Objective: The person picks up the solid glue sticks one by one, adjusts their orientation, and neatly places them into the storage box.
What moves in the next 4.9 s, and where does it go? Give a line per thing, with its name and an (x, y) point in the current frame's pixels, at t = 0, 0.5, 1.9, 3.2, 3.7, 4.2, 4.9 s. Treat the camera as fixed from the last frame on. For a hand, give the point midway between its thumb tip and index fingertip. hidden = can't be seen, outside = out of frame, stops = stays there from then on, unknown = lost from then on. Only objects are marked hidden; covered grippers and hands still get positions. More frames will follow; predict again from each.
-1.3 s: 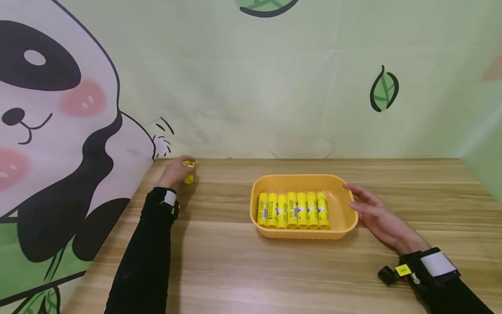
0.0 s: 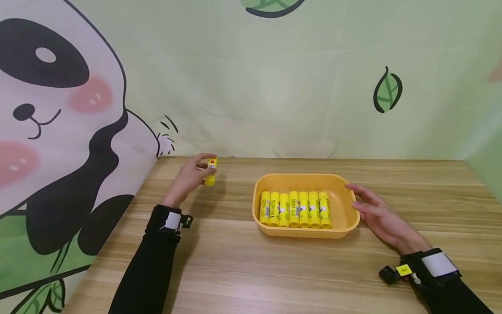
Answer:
yellow glue stick: (212, 172) (220, 172) (246, 178) (272, 185) (273, 191) (281, 191) (301, 188)
left hand: (216, 162) (224, 163) (249, 170) (273, 176) (276, 182) (284, 182) (303, 180)

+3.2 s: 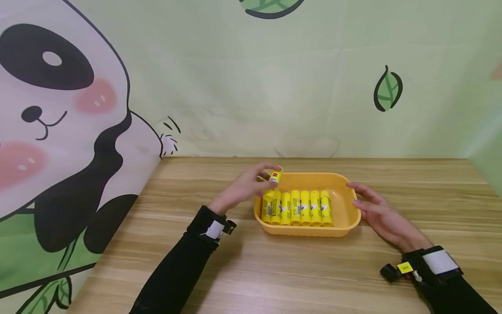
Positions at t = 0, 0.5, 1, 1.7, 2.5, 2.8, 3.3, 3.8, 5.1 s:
yellow glue stick: (273, 184) (274, 190) (282, 190) (301, 186) (321, 186) (326, 189) (334, 197) (338, 203) (339, 212)
left hand: (274, 175) (277, 181) (285, 181) (304, 179) (323, 180) (328, 184) (335, 191) (339, 197) (337, 204)

